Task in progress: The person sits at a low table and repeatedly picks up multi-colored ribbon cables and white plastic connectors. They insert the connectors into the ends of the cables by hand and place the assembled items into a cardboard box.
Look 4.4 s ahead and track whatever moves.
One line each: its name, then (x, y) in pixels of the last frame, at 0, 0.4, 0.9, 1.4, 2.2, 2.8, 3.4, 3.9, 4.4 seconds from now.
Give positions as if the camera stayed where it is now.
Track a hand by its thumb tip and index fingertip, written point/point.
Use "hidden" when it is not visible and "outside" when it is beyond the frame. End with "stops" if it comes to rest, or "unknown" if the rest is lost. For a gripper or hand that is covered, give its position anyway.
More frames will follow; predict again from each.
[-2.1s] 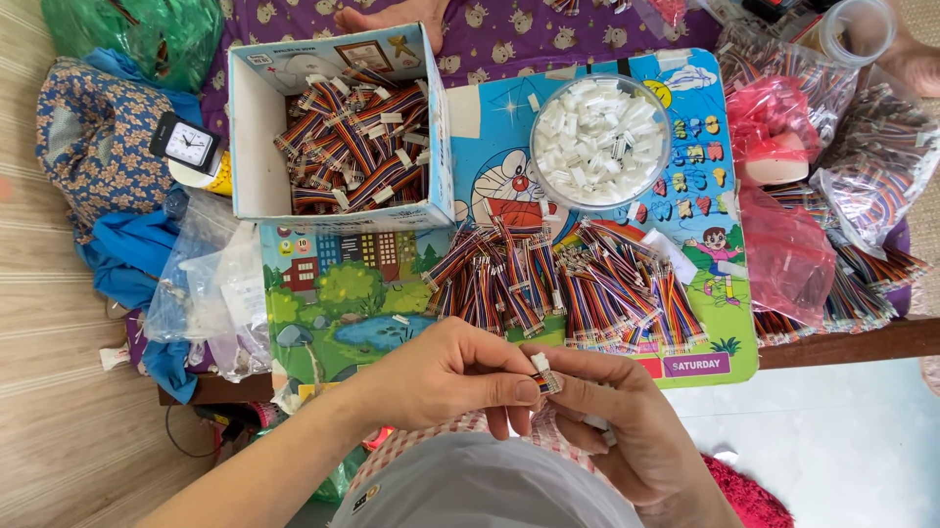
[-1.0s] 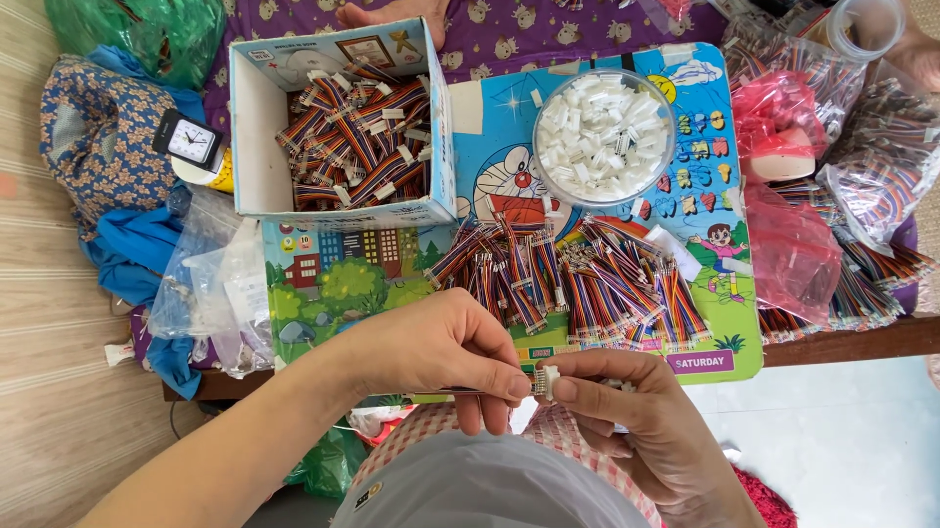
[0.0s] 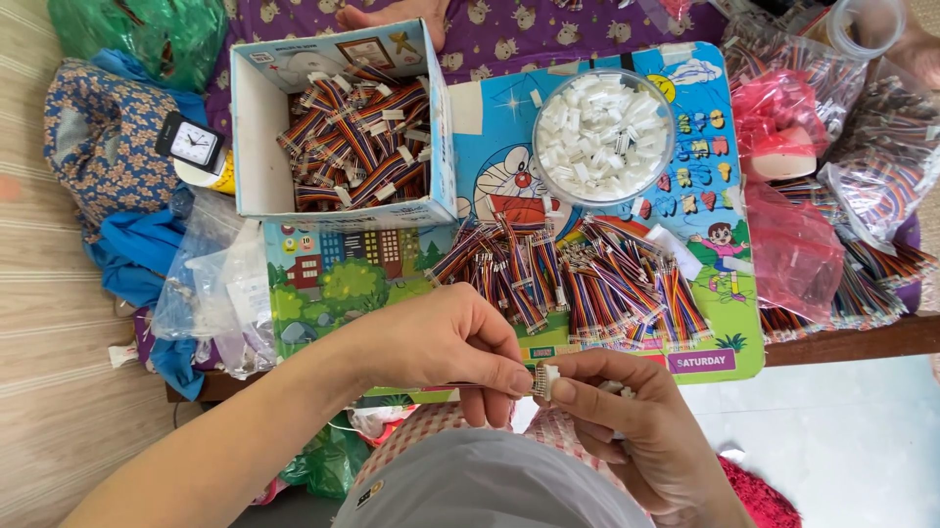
multi-colored ribbon cable: (485, 386) (489, 385) (490, 376) (493, 382) (502, 385) (485, 379) (496, 349) (384, 160) (387, 167)
white plastic connector: (551, 381) (548, 382) (543, 374) (547, 374) (551, 375) (533, 381) (537, 356) (481, 246) (426, 140)
handful of white plastic connectors: (617, 396) (615, 395) (602, 395) (614, 393) (618, 390) (596, 399) (594, 383) (638, 383) hidden
left hand: (533, 387)/(512, 406) (528, 383)/(510, 404) (526, 381)/(513, 408) (535, 354)/(512, 389) (536, 359)/(493, 401) (516, 380)/(483, 408) (519, 357)/(488, 370) (442, 182)/(429, 131) (519, 305)/(535, 305)
right hand: (558, 392)/(553, 373) (549, 392)/(545, 382) (541, 382)/(542, 371) (551, 385)/(544, 367) (554, 386)/(549, 369) (533, 391)/(532, 375) (540, 368)/(534, 354) (631, 320)/(604, 327) (552, 338)/(551, 332)

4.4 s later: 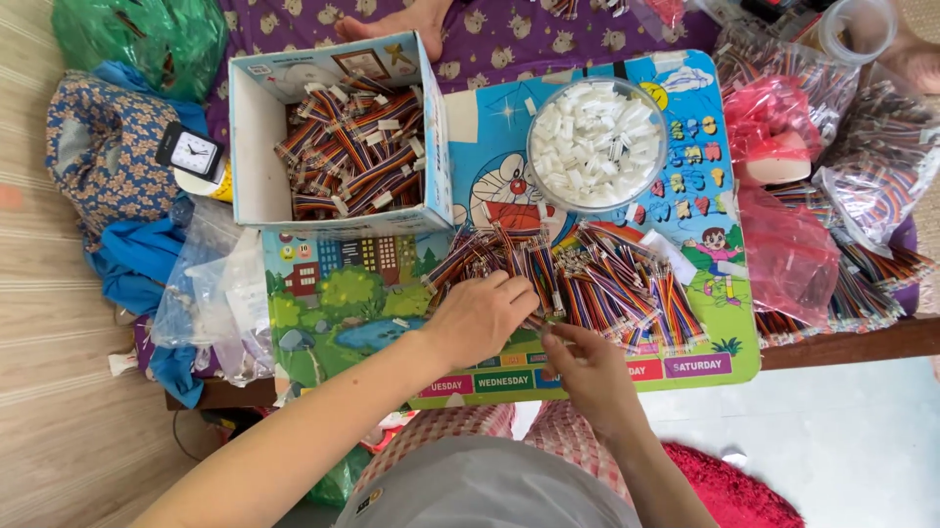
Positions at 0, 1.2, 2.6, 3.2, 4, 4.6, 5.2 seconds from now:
multi-colored ribbon cable: (526, 311) (538, 311) (510, 382) (510, 389) (502, 387) (496, 389) (493, 384)
white plastic connector: hidden hidden hidden (546, 357) (560, 381) (553, 386) (545, 384)
handful of white plastic connectors: hidden (598, 391) (594, 375) (578, 392) (622, 402) (623, 407) (606, 395)
left hand: (512, 305)/(528, 305) (556, 344)/(575, 335) (541, 376)/(548, 391) (539, 387)/(538, 409) (525, 398)/(527, 413) (529, 402)/(515, 421) (524, 396)/(507, 422)
right hand: (545, 338)/(544, 332) (547, 363)/(553, 395) (576, 345)/(569, 324) (550, 356)/(541, 326) (567, 390)/(550, 359) (562, 397)/(551, 369) (545, 397)/(541, 366)

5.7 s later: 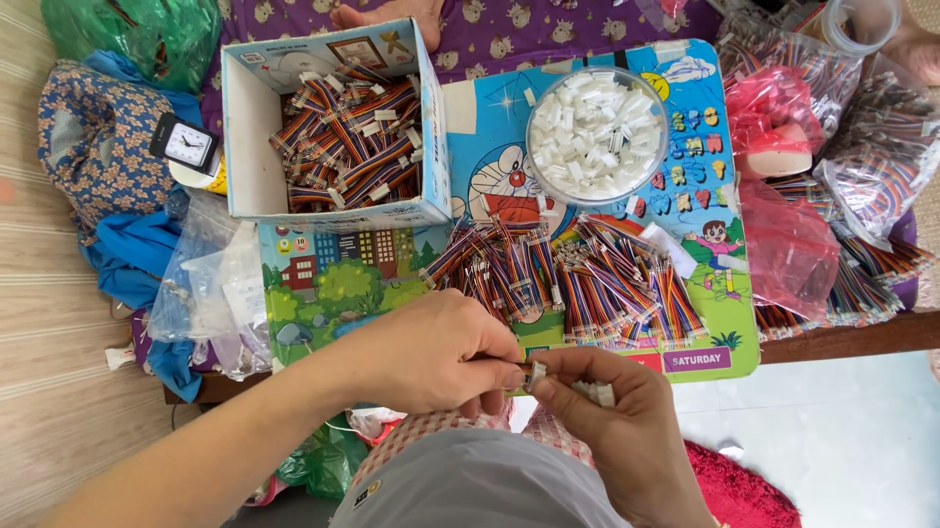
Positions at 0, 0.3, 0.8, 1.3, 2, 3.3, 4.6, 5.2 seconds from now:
multi-colored ribbon cable: (492, 370) (486, 366) (451, 270) (356, 137) stops
white plastic connector: (538, 374) (531, 372) (492, 245) (388, 102) stops
multi-colored ribbon cable: hidden hidden (485, 304) (486, 305) (496, 310) (513, 404) (511, 367) (506, 392)
white plastic connector: hidden hidden hidden hidden hidden hidden (557, 342) (544, 361)
handful of white plastic connectors: (595, 393) (589, 392) (595, 374) hidden hidden hidden (585, 376) (587, 402)
left hand: (516, 377)/(494, 412) (513, 368)/(476, 391) (450, 260)/(479, 273) (462, 310)/(484, 304) (499, 333)/(521, 316) (551, 398)/(563, 409) (542, 348)/(548, 368) (537, 392)/(533, 420)
right hand: (535, 389)/(535, 363) (530, 385)/(528, 363) (543, 344)/(533, 323) (515, 342)/(520, 338) (516, 338)/(527, 347) (554, 341)/(526, 347) (580, 312)/(548, 295) (555, 366)/(541, 347)

